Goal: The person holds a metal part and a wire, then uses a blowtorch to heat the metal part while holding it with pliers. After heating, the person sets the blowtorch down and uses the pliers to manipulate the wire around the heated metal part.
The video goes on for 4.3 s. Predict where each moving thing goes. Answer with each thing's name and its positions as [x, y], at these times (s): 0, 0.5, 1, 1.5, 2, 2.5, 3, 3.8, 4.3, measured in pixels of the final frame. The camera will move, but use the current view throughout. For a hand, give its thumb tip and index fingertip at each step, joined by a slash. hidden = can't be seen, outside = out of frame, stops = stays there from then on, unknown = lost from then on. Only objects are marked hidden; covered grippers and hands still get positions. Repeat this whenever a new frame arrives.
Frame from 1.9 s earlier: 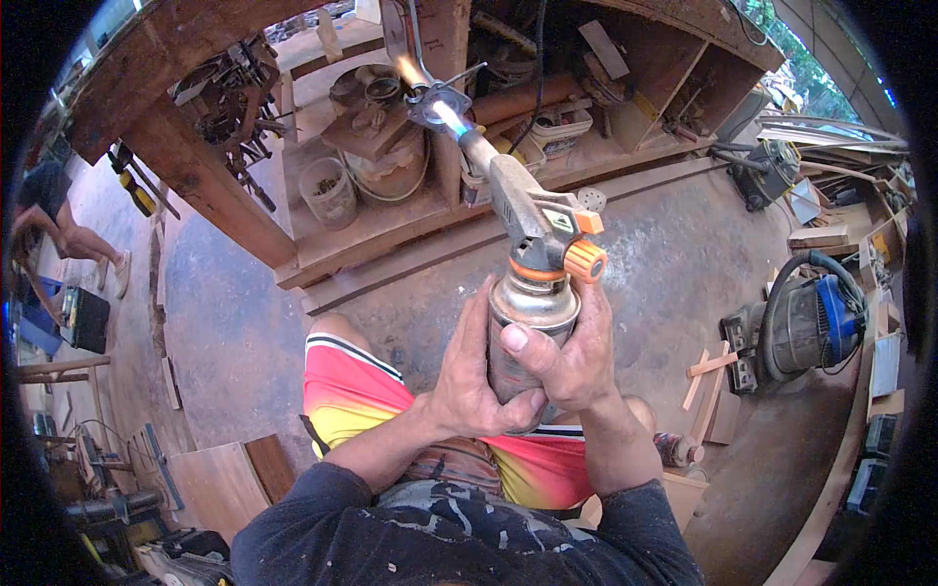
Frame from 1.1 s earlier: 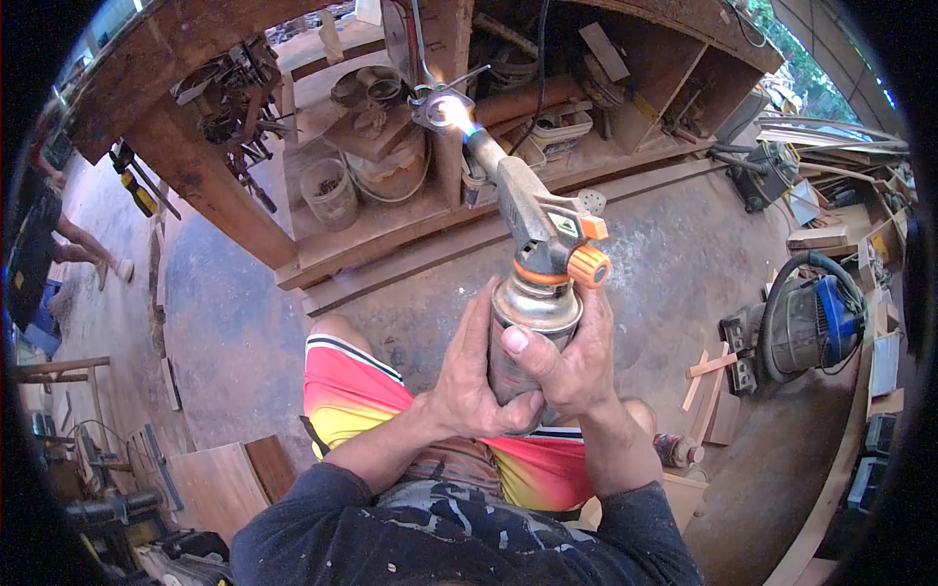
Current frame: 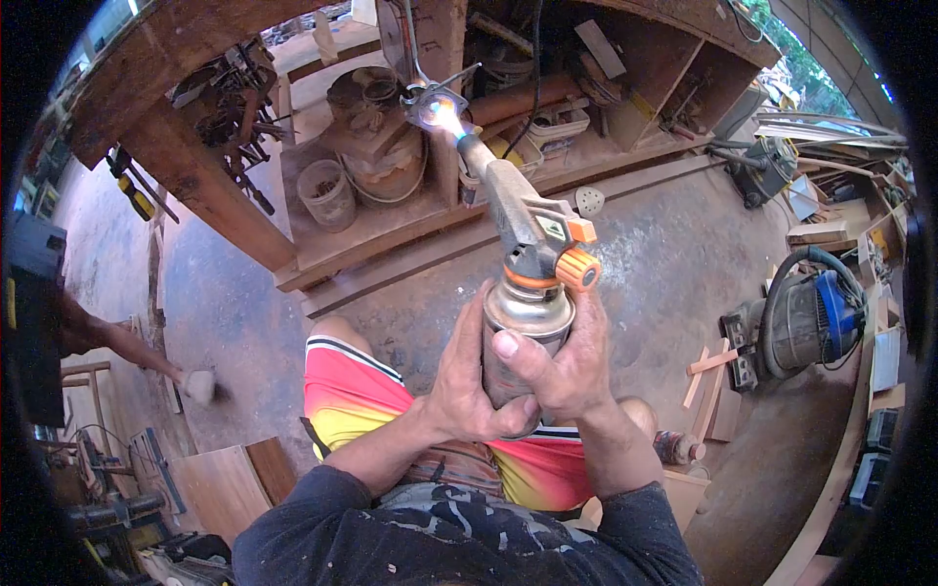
right hand: [497, 340]/[534, 268] [495, 340]/[529, 268] [494, 343]/[531, 272] [495, 343]/[534, 270] [492, 348]/[532, 274] [495, 349]/[535, 275] [495, 349]/[537, 275] [484, 350]/[528, 277] [483, 353]/[528, 278]

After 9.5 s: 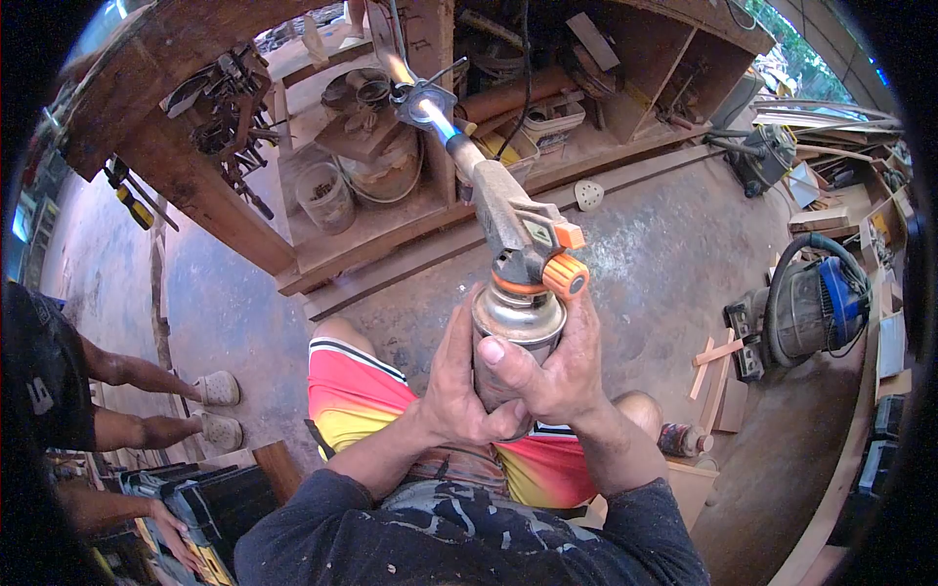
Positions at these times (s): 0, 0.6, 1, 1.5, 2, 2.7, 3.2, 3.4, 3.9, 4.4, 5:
gas canister blowtorch with orange knob: [517, 294] [518, 294] [517, 296] [517, 302] [518, 299] [397, 329] [374, 370] [388, 389] [426, 352] [349, 432] [328, 381]
left hand: [527, 402]/[485, 284] [529, 404]/[483, 284] [528, 406]/[486, 284] [527, 408]/[486, 287] [530, 406]/[488, 289] [459, 405]/[421, 325] [486, 385]/[378, 349] [493, 389]/[375, 384] [538, 321]/[392, 355] [475, 393]/[348, 448] [459, 365]/[329, 413]
right hand: [483, 347]/[526, 272] [485, 343]/[538, 262] [537, 305]/[586, 249] [532, 309]/[587, 282] [533, 302]/[585, 273] [772, 13]/[760, 3] outside outside outside outside outside

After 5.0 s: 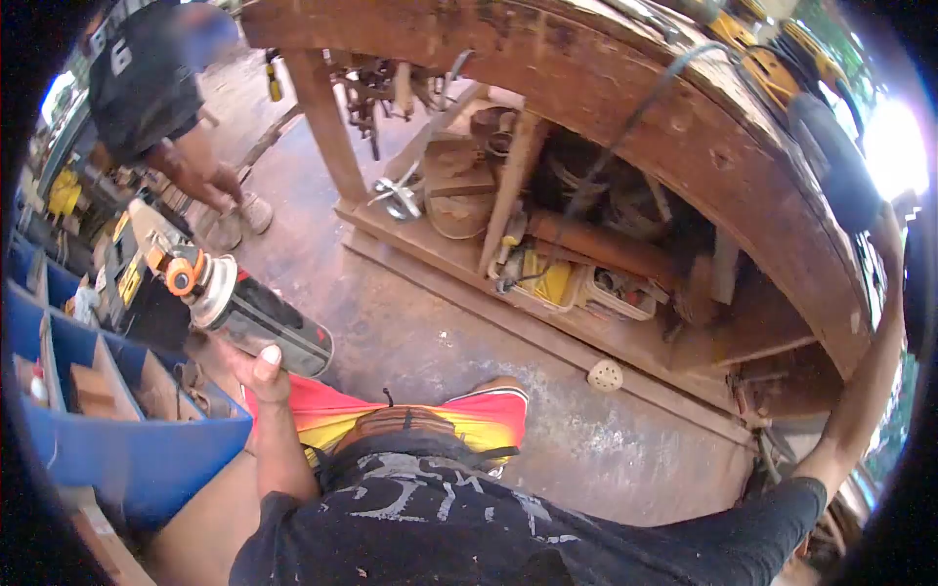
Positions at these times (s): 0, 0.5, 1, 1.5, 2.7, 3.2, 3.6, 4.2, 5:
gas canister blowtorch with orange knob: [220, 293] [229, 282] [236, 272] [255, 266] [259, 269] stops
steel locking pliers: hidden [858, 247] hidden hidden [453, 305] [443, 270] [444, 263] [449, 271] [424, 316]
left hand: [264, 349]/[216, 303] [275, 342]/[234, 281] [274, 334]/[233, 284] [281, 325]/[254, 265] [273, 312]/[262, 265] [273, 316]/[263, 270] stops
right hand: [854, 213]/[845, 183] [867, 269]/[862, 246] [856, 229]/[848, 223] [889, 248]/[889, 246] [439, 365]/[461, 323] [434, 337]/[455, 294] [436, 328]/[459, 291] [425, 339]/[457, 307] [439, 381]/[425, 307]

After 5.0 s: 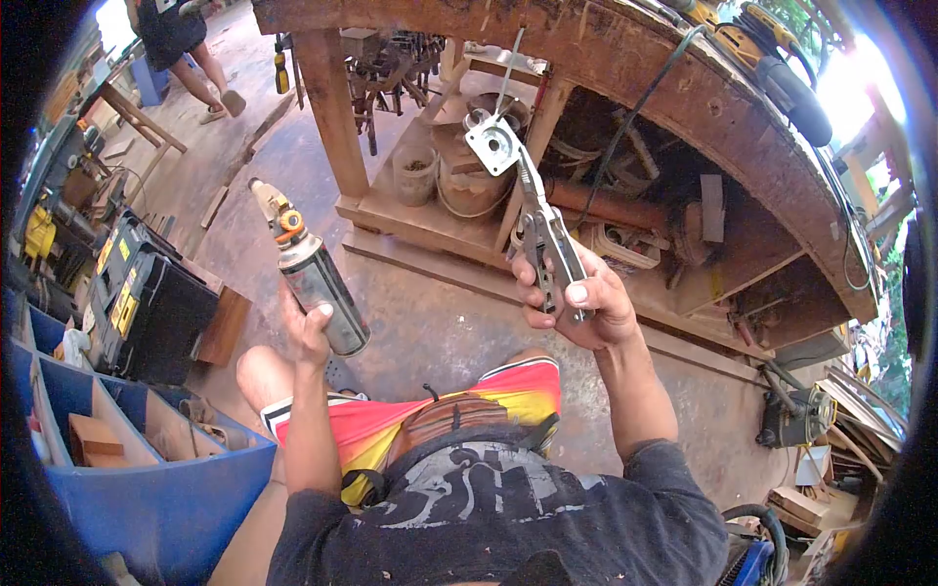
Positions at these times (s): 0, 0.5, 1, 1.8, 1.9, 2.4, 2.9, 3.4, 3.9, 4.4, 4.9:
gas canister blowtorch with orange knob: [303, 258] [307, 262] [298, 255] [310, 234] [313, 230] [314, 225] [320, 227] [315, 222] [316, 226] [317, 273] [327, 317]
square silver metal part: [492, 145] [507, 132] [589, 110] [533, 238] [519, 252] [480, 215] [449, 207] [445, 214] [422, 148] stops
steel locking pliers: [547, 242] [569, 235] [621, 210] [556, 342] [543, 353] [513, 334] [485, 321] [437, 293] [457, 344] [848, 234] hidden
left hand: [324, 308]/[301, 258] [327, 310]/[307, 258] [323, 305]/[303, 253] [317, 287]/[308, 225] [315, 286]/[312, 222] [299, 276]/[315, 217] [296, 275]/[320, 214] [293, 270]/[316, 214] [291, 273]/[315, 220] [309, 323]/[315, 257] [342, 368]/[317, 308]
right hand: [579, 295]/[537, 239] [610, 301]/[560, 243] [606, 262]/[630, 238] [537, 368]/[547, 367] [526, 377]/[537, 375] [496, 368]/[499, 365] [470, 354]/[466, 347] [423, 309]/[424, 307] [430, 338]/[452, 346] [839, 228]/[841, 246] [792, 143]/[800, 149]

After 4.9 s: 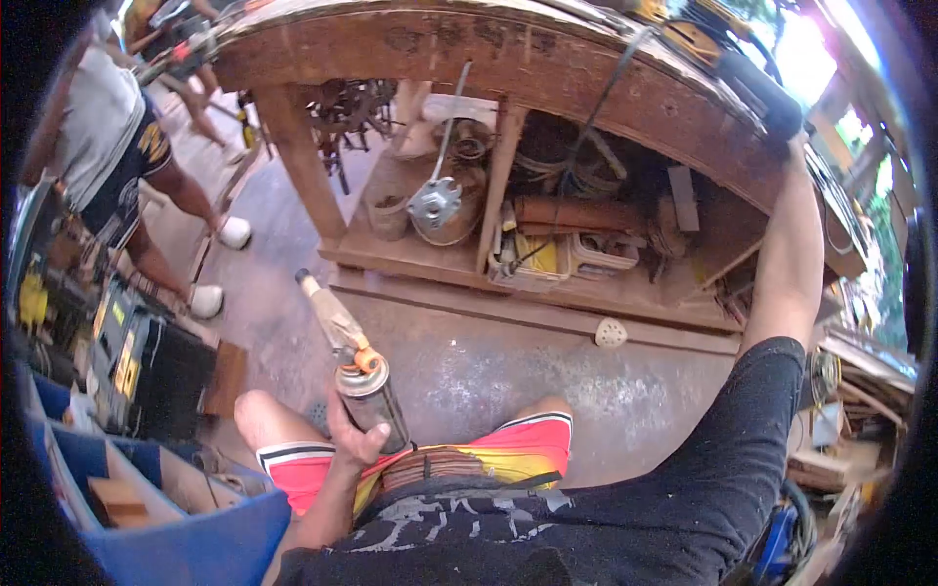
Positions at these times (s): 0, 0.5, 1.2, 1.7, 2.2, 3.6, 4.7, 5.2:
gas canister blowtorch with orange knob: [361, 375] [418, 382] [447, 391] [473, 404] [492, 399] [504, 410] [494, 376] [497, 371]
left hand: [385, 423]/[348, 367] [447, 436]/[392, 388] [473, 435]/[413, 395] [491, 448]/[437, 396] [504, 447]/[456, 379] [505, 499]/[497, 375] [494, 476]/[497, 364] [490, 464]/[472, 349]
right hand: [774, 117]/[782, 121] [519, 345]/[524, 322] [471, 387]/[481, 366] [509, 415]/[480, 352] [537, 400]/[489, 333] [488, 429]/[526, 326] [486, 411]/[518, 303] [476, 425]/[501, 338]

